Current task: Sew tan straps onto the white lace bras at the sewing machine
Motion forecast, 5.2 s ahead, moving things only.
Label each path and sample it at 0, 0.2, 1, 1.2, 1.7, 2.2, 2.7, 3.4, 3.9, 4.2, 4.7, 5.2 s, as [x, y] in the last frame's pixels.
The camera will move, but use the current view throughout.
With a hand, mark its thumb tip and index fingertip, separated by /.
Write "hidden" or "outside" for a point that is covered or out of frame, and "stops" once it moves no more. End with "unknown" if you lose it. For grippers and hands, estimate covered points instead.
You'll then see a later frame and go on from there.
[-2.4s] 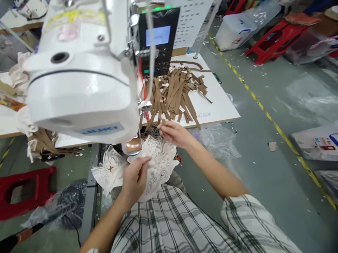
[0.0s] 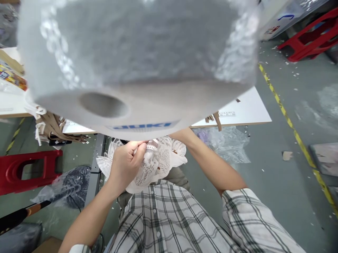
white lace bra: [149, 166] [150, 166] [157, 160] [157, 161] [157, 161] [153, 161] [155, 163] [155, 162] [153, 156] [154, 155] [156, 152] [156, 152]
left hand: [144, 144]/[149, 141] [144, 144]/[149, 141] [147, 147]/[150, 140] [147, 148]/[151, 142] [146, 149]/[149, 144] [140, 148]/[141, 140] [146, 154]/[149, 145] [144, 152]/[149, 144] [157, 157]/[157, 142] [158, 155]/[157, 140] stops
right hand: [151, 122]/[158, 125] [153, 122]/[160, 125] [154, 121]/[156, 122] [155, 121]/[158, 121] [155, 120]/[156, 120] [153, 120]/[152, 120] [159, 125]/[160, 128] [155, 123]/[156, 126] unknown

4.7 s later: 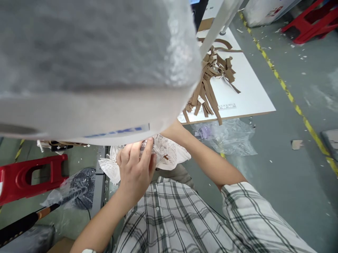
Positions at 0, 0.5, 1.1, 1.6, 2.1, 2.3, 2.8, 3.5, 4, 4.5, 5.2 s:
white lace bra: [152, 153] [152, 152] [150, 153] [150, 156] [150, 155] [150, 157] [144, 169] [149, 183] [154, 198] [170, 182] [163, 190]
tan strap: hidden hidden [157, 129] hidden hidden hidden [167, 165] [151, 167] [141, 159] hidden hidden
left hand: [153, 154]/[151, 140] [154, 155]/[151, 139] [141, 151]/[135, 139] [134, 143]/[136, 146] [134, 142]/[135, 145] [136, 146]/[132, 144] [141, 166]/[135, 175] [151, 189]/[154, 197] [126, 162]/[130, 159] [170, 168]/[166, 177] [155, 169]/[153, 175]
right hand: [148, 118]/[148, 119] [150, 119]/[148, 119] [159, 129]/[160, 126] [157, 145]/[160, 141] [157, 146]/[160, 140] [158, 146]/[158, 142] [158, 184]/[156, 182] [166, 165]/[163, 158] [172, 176]/[174, 175] [178, 109]/[179, 109] [177, 120]/[173, 120]

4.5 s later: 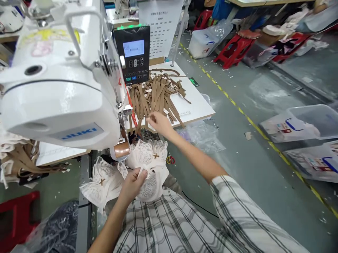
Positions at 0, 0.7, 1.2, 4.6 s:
white lace bra: [148, 183] [140, 188] [137, 194] [128, 168]
tan strap: hidden [148, 118] [136, 163] hidden
left hand: [146, 170]/[145, 180] [131, 171]/[132, 178] [134, 175]/[131, 185] [119, 155]/[123, 151]
right hand: [146, 122]/[148, 122] [145, 130]/[143, 130] [142, 164]/[133, 171] [122, 132]/[125, 134]

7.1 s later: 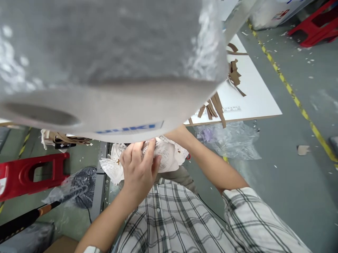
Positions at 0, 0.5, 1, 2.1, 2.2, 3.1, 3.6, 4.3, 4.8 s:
white lace bra: [154, 156] [155, 154] [160, 154] [156, 157] [156, 157] [182, 166] [176, 167] [173, 169] [171, 170]
tan strap: hidden hidden hidden hidden hidden [170, 148] [165, 167] [159, 173] [155, 179]
left hand: [157, 155]/[154, 140] [157, 154]/[155, 139] [156, 156]/[154, 141] [144, 147]/[139, 141] [145, 148]/[139, 141] [163, 162]/[167, 154] [161, 184]/[157, 200] [156, 190]/[153, 205] [155, 192]/[151, 208]

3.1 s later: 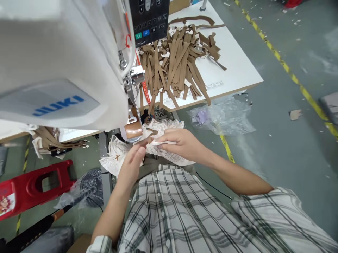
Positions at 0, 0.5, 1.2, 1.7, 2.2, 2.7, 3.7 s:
white lace bra: [164, 148] [159, 149] [155, 151] [154, 153] [152, 153] [152, 155] [172, 180]
tan strap: [151, 133] [147, 151] [142, 158] [139, 163] [137, 163] [144, 170] hidden
left hand: [144, 147]/[151, 140] [143, 166]/[144, 182] [139, 172]/[141, 187] [138, 174]/[140, 189] [136, 175]/[138, 189] [147, 185]/[145, 195] [168, 179]/[159, 160]
right hand: [159, 145]/[154, 146] [174, 147]/[173, 153] [170, 150]/[170, 156] [168, 152]/[168, 158] [165, 152]/[167, 158] [165, 156]/[169, 160] [174, 162]/[164, 145]

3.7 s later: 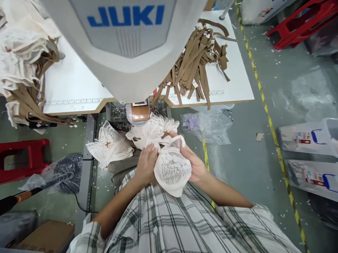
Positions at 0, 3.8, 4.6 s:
white lace bra: hidden [191, 153] [167, 148]
left hand: [162, 168]/[157, 148] [169, 135]/[165, 140] [161, 136]/[162, 129]
right hand: [180, 148]/[169, 134] [235, 125]/[229, 122] [189, 64]/[180, 70]

